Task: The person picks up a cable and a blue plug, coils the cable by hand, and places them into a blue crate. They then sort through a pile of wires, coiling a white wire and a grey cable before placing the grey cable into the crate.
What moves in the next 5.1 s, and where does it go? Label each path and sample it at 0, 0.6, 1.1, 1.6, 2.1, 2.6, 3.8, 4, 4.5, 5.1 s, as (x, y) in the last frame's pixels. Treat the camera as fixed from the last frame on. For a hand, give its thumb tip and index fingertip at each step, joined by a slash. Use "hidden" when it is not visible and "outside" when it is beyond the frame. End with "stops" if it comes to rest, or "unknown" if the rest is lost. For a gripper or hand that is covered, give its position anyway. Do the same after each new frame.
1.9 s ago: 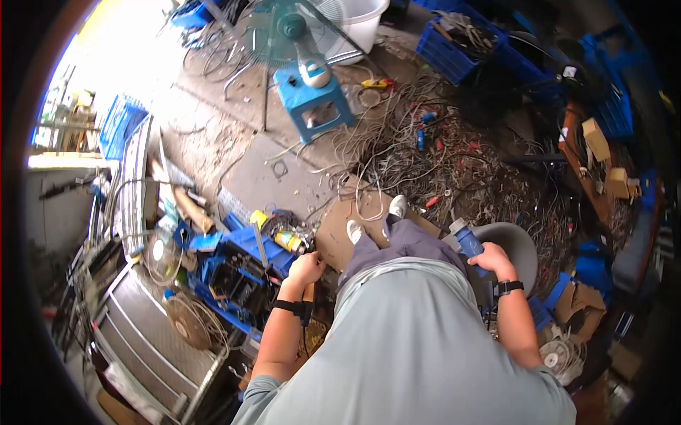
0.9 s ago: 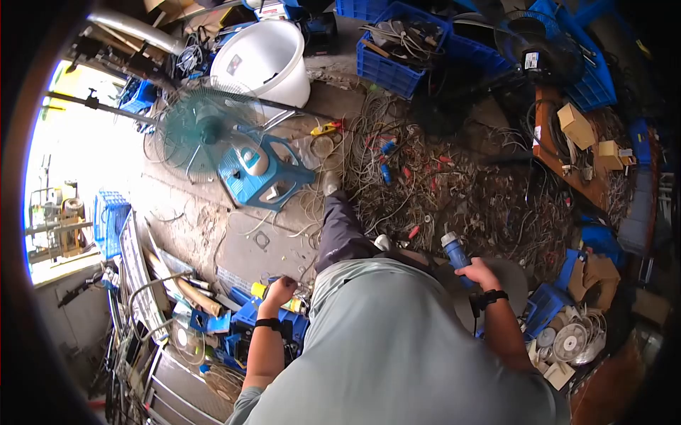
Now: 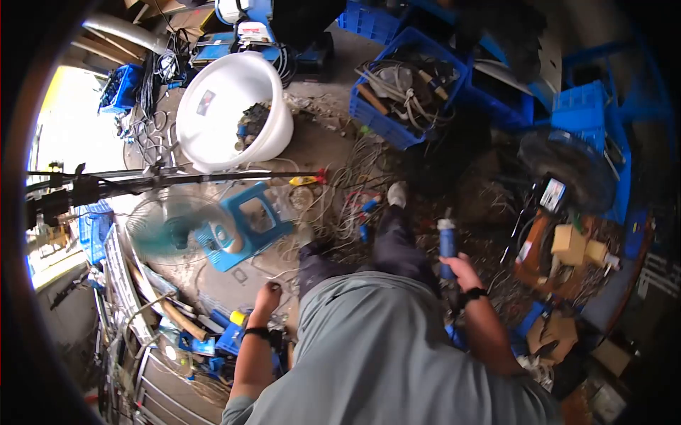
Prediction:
blue industrial plug: (447, 245) (453, 97) (435, 61) hidden hidden hidden hidden hidden hidden hidden
long grey cable: hidden hidden hidden hidden hidden hidden (390, 196) (393, 201) (430, 231) (453, 256)
left hand: (279, 288)/(278, 286) (344, 316)/(345, 315) (339, 271)/(340, 275) (329, 238)/(329, 240) (313, 257)/(314, 259) (307, 315)/(307, 315) (332, 331)/(334, 333) (326, 332)/(328, 333) (311, 313)/(313, 313) (331, 296)/(332, 296)
right hand: (441, 259)/(443, 258) (452, 107)/(458, 107) (441, 96)/(444, 94) (428, 170)/(429, 168) (440, 227)/(440, 227) (437, 233)/(437, 232) (374, 215)/(371, 210) (379, 220)/(380, 221) (402, 250)/(409, 254) (449, 288)/(449, 290)

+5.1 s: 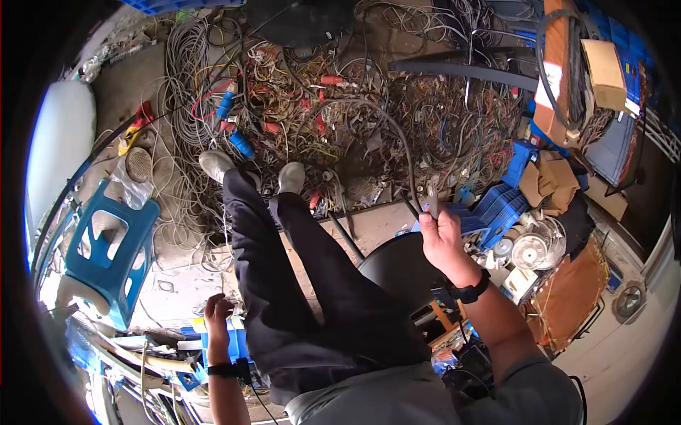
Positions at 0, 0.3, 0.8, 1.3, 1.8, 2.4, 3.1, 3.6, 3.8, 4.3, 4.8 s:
long grey cable: (398, 127) (432, 124) (450, 126) (456, 183) (414, 333) (395, 415) hidden (142, 348) (192, 322) (262, 296) (263, 319)
left hand: (220, 301)/(224, 296) (222, 298)/(224, 293) (276, 287)/(277, 267) (388, 341)/(376, 301) unknown
right hand: (418, 214)/(421, 214) (431, 219)/(434, 218) (422, 223)/(432, 227) (339, 318)/(334, 271) (354, 231)/(350, 212) (386, 293)/(384, 277) (450, 134)/(445, 102) outside outside outside outside

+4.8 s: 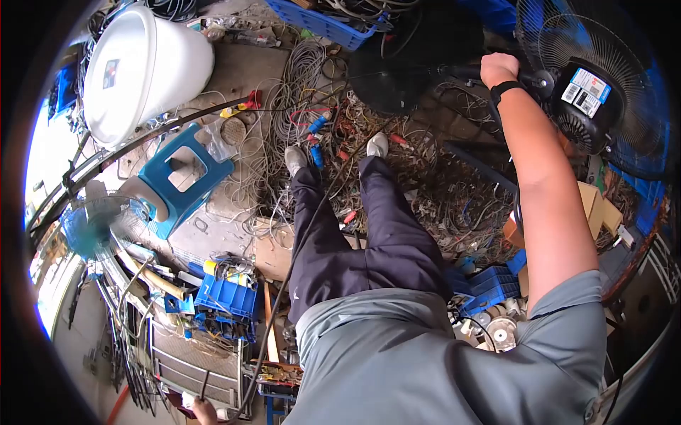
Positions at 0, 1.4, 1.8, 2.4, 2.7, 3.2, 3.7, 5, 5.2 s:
long grey cable: (287, 276) (303, 244) (323, 234) (399, 273) (374, 257) (333, 167) (356, 230) (170, 290) (171, 325)
black pedestal fan: (545, 82) (550, 98) (550, 98) (550, 98) (550, 98) (550, 93) (547, 91) (562, 114) (562, 114)
left hand: (204, 398)/(207, 398) (262, 407)/(262, 395) (217, 384)/(217, 382) (415, 159)/(414, 161) (393, 156)/(393, 153) (352, 212)/(370, 205) (294, 256)/(321, 248) unknown
right hand: (492, 71)/(491, 68) (314, 176)/(324, 185) (343, 187)/(345, 189) (415, 212)/(418, 213) (385, 190)/(391, 183) (499, 73)/(497, 68) (495, 73)/(496, 69) (256, 259)/(262, 249) (283, 285)/(293, 272)

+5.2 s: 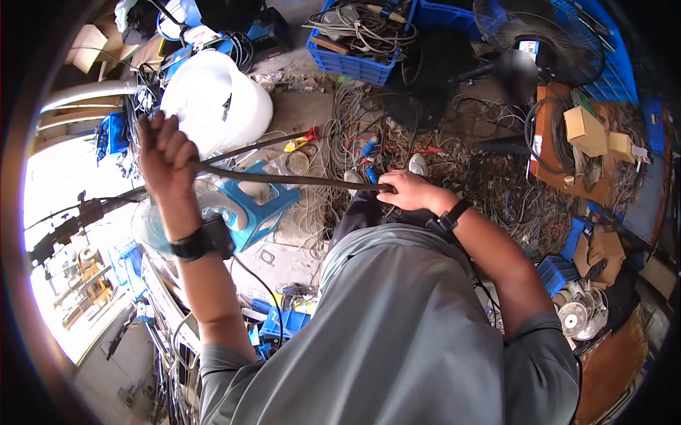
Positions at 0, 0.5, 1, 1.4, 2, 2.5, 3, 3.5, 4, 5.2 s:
long grey cable: (309, 181) (377, 84) (360, 146) (343, 176) (297, 205) (317, 106) (344, 133) (295, 126) (293, 162) (357, 114)
left hand: (142, 120)/(155, 129) (344, 155)/(348, 166) (336, 126)/(365, 128) (182, 135)/(199, 171) (235, 193)/(246, 218) (335, 121)/(353, 116) (303, 97)/(326, 91) (149, 124)/(148, 128) (261, 162)/(280, 168) (366, 95)/(371, 104)
right hand: (381, 197)/(386, 190) (420, 115)/(415, 108) (397, 159)/(405, 149) (394, 191)/(380, 160) (418, 116)/(432, 113) (361, 122)/(337, 102) (410, 118)/(405, 104) (396, 199)/(393, 185) (407, 103)/(406, 107) (376, 112)/(372, 104)

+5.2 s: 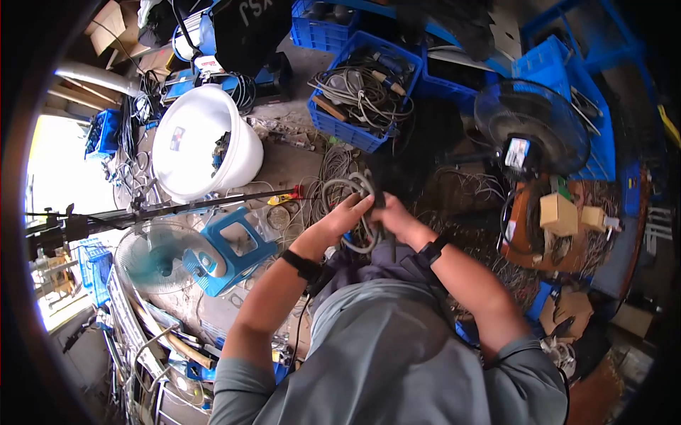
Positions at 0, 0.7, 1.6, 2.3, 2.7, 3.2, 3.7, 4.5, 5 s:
long grey cable: (353, 209) (374, 69) hidden hidden hidden hidden hidden hidden hidden
short thick grey cable: hidden hidden hidden hidden hidden hidden hidden (362, 194) (365, 239)
dark cable with stripped end: hidden hidden hidden (362, 212) (361, 215) (362, 225) (335, 228) stops
left hand: (365, 195)/(367, 200) (319, 264)/(322, 263) (307, 257)/(310, 257) (309, 297)/(310, 298) (312, 309)/(312, 311) (316, 308)/(317, 309) (313, 305)/(315, 306) stops
right hand: (371, 211)/(368, 202) (379, 80)/(381, 74) (388, 152)/(393, 147) (373, 240)/(374, 240) (356, 229)/(360, 230) (364, 244)/(366, 245) (347, 244)/(348, 243) (353, 200)/(353, 198) (371, 241)/(380, 241)

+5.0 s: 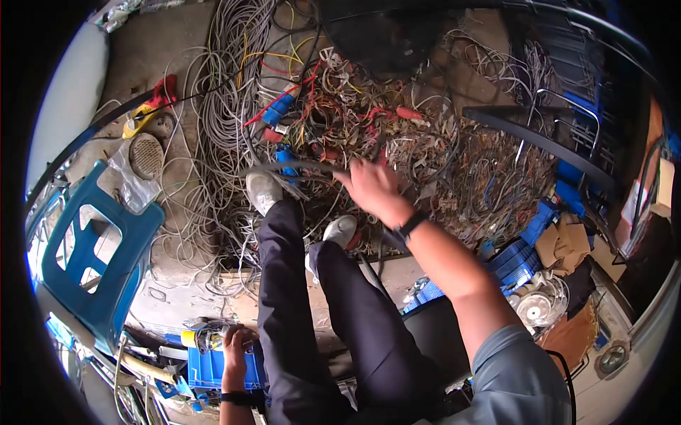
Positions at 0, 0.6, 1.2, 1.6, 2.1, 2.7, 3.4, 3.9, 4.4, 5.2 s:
short thick grey cable: (325, 169) (447, 301) (483, 366) hidden hidden hidden hidden hidden hidden hidden
left hand: (241, 331)/(243, 326) (452, 327)/(453, 287) (539, 416)/(539, 411) unknown
right hand: (341, 174)/(361, 169) (425, 300)/(430, 290) (434, 327)/(444, 312) (457, 389)/(467, 373) unknown

